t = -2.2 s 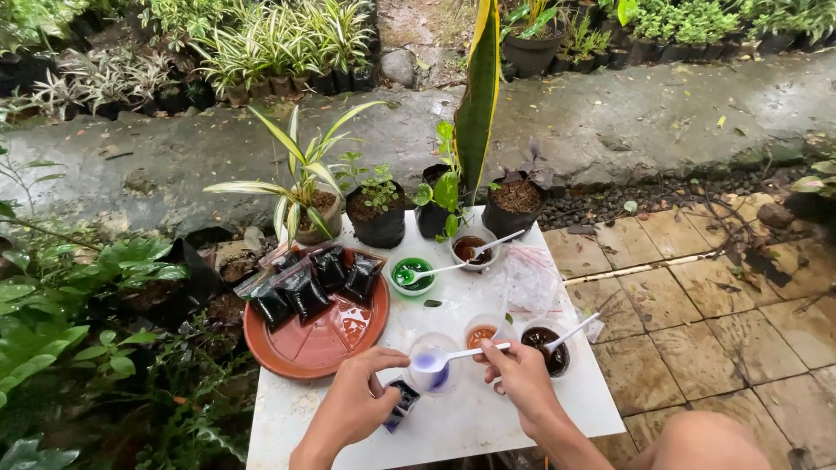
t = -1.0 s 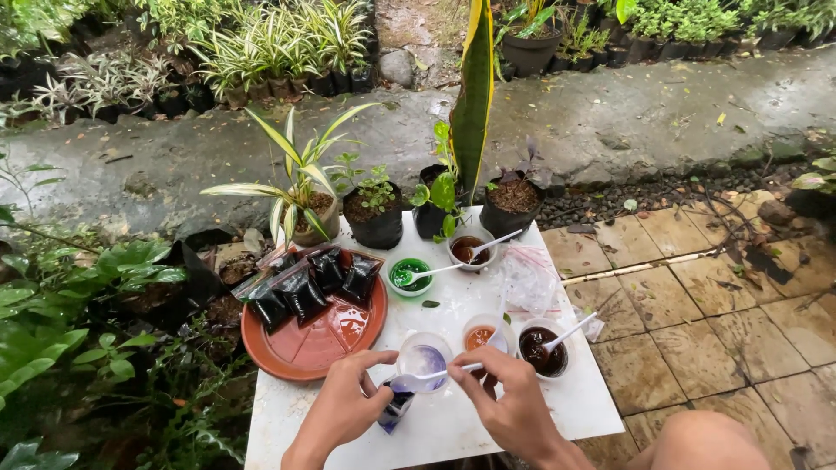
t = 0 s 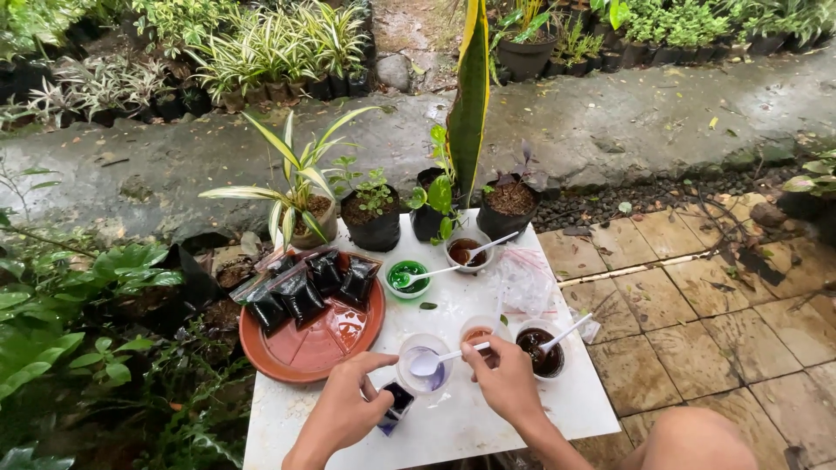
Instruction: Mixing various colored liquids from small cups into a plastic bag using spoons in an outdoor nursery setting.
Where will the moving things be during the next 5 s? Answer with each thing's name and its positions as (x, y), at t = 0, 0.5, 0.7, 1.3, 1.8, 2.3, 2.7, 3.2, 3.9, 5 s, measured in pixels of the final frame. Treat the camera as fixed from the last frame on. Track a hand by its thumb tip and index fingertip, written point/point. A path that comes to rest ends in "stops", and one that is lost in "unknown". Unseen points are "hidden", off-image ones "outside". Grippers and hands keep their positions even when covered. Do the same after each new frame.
white plastic spoon: (451, 355) (445, 361) (445, 363) (444, 363) (442, 359) (440, 358) (441, 356) (451, 358) (448, 364) (433, 385)
left hand: (385, 393)/(400, 360) (387, 393)/(402, 360) (387, 395)/(402, 359) (389, 396)/(404, 376) (389, 394)/(402, 376) (387, 393)/(399, 378) (388, 392)/(401, 371) (389, 395)/(397, 370) (390, 396)/(398, 367) (383, 391)/(384, 357)
right hand: (463, 346)/(462, 349) (456, 354)/(456, 357) (455, 357)/(456, 357) (456, 358)/(454, 359) (454, 357)/(451, 356) (451, 358)/(448, 353) (450, 356)/(447, 355) (454, 356)/(454, 357) (458, 358)/(455, 360) (441, 384)/(439, 384)

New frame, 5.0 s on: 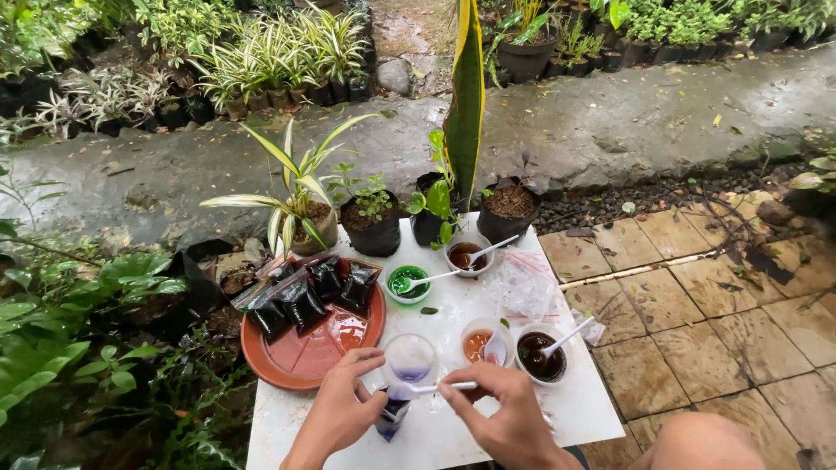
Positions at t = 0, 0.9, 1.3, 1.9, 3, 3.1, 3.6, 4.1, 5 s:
white plastic spoon: (432, 389) (441, 369) (446, 366) (440, 367) (423, 393) (427, 382) (437, 364) stops
left hand: (384, 395)/(385, 361) (391, 399)/(393, 368) (394, 399)/(402, 374) (389, 396)/(395, 370) (379, 392)/(383, 360) (379, 391)/(383, 361) (384, 395)/(388, 365) (385, 395)/(391, 364) (382, 391)/(382, 359)
right hand: (440, 388)/(438, 388) (444, 375)/(446, 369) (452, 366)/(452, 363) (459, 363)/(454, 364) (432, 403)/(428, 392) (442, 388)/(438, 380) (443, 370)/(444, 366) (445, 361)/(446, 361) (464, 353)/(463, 358)

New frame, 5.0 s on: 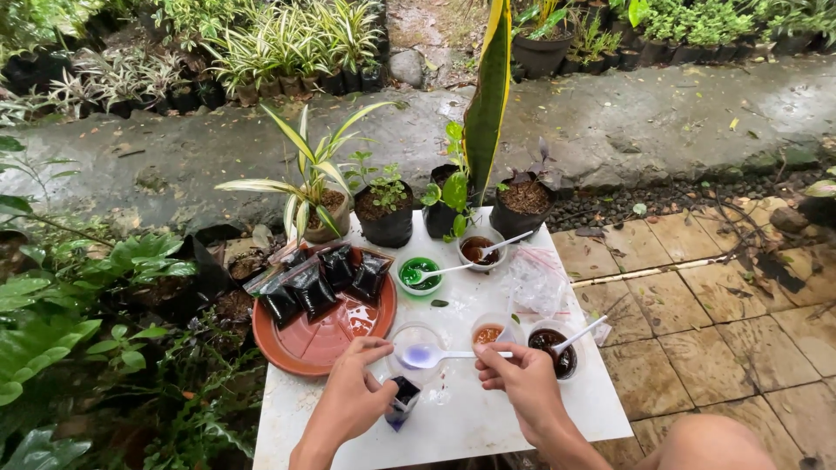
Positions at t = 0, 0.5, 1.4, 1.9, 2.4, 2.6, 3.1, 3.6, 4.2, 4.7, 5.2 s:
white plastic spoon: (452, 354) (440, 381) (448, 360) (453, 356) (477, 348) (472, 357) (457, 385) (459, 405) hidden hidden hidden
clear plastic cup with purple residue: (417, 351) (417, 351) (417, 351) (417, 351) (433, 337) (422, 343) (401, 354) (393, 358) (389, 372) (383, 378) (390, 368)
left hand: (393, 382)/(393, 350) (390, 381)/(393, 350) (393, 385)/(397, 352) (392, 387)/(400, 353) (389, 384)/(395, 341) (387, 380)/(390, 338) (391, 368)/(395, 345) (383, 384)/(398, 358) (393, 392)/(402, 355) (400, 382)/(403, 365) (383, 400)/(399, 351)
right hand: (476, 347)/(475, 353) (451, 388)/(450, 381) (441, 359)/(446, 346) (448, 351)/(449, 347) (461, 344)/(465, 328) (455, 356)/(458, 338) (438, 380)/(443, 358) (434, 387)/(437, 370) (436, 399)/(435, 384) (429, 402)/(427, 389) (428, 391)/(430, 377)

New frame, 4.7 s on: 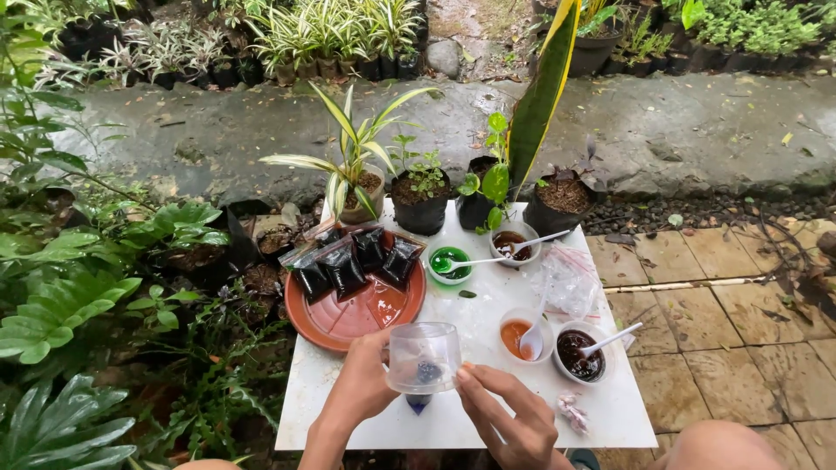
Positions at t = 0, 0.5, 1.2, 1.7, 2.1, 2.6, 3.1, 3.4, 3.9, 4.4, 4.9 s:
clear plastic cup with purple residue: (423, 356) (429, 349) (453, 341) stops
small zip bag of dark purple liquid: (421, 390) (422, 391) (422, 385) (422, 384) (421, 383) (421, 379) (420, 381) (423, 384) (432, 387) (451, 387) (459, 392)
left hand: (429, 365)/(432, 349) (411, 381)/(429, 335) (408, 370)/(418, 328) (408, 369)/(419, 327) (407, 368)/(422, 328) (408, 365)/(423, 328) (414, 359)/(422, 327) (414, 361)/(423, 329) (421, 365)/(432, 336) (458, 407)/(464, 345) (458, 391)/(467, 360)
right hand: (462, 387)/(462, 373) (461, 376)/(465, 362) (474, 342)/(477, 345) (466, 338)/(497, 344) (464, 372)/(473, 329) (418, 401)/(424, 386) (418, 400)/(426, 399) (421, 398)/(435, 397) (448, 393)/(449, 392) (469, 392)/(467, 380) (478, 389)/(477, 380)

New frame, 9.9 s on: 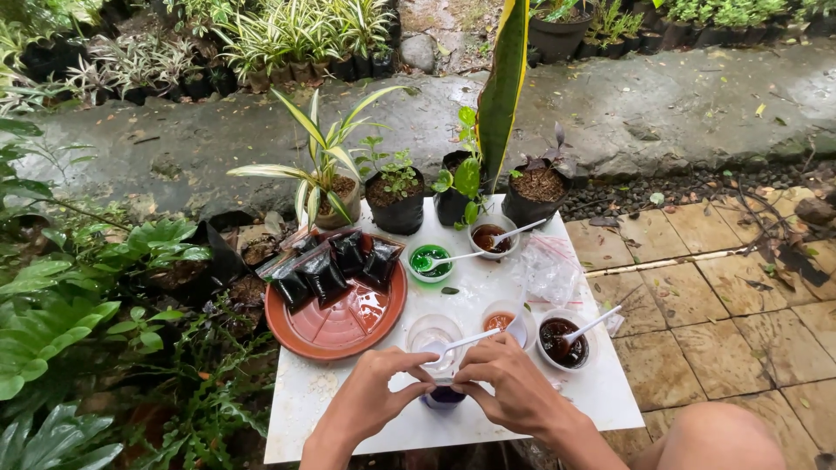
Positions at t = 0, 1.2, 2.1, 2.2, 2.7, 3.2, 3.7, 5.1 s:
left hand: (435, 391)/(442, 355) (439, 386)/(446, 354) (436, 379)/(443, 355) (435, 379)/(443, 354) (446, 386)/(448, 338) (444, 384)/(445, 351) (449, 385)/(450, 345) (451, 383)/(452, 334)

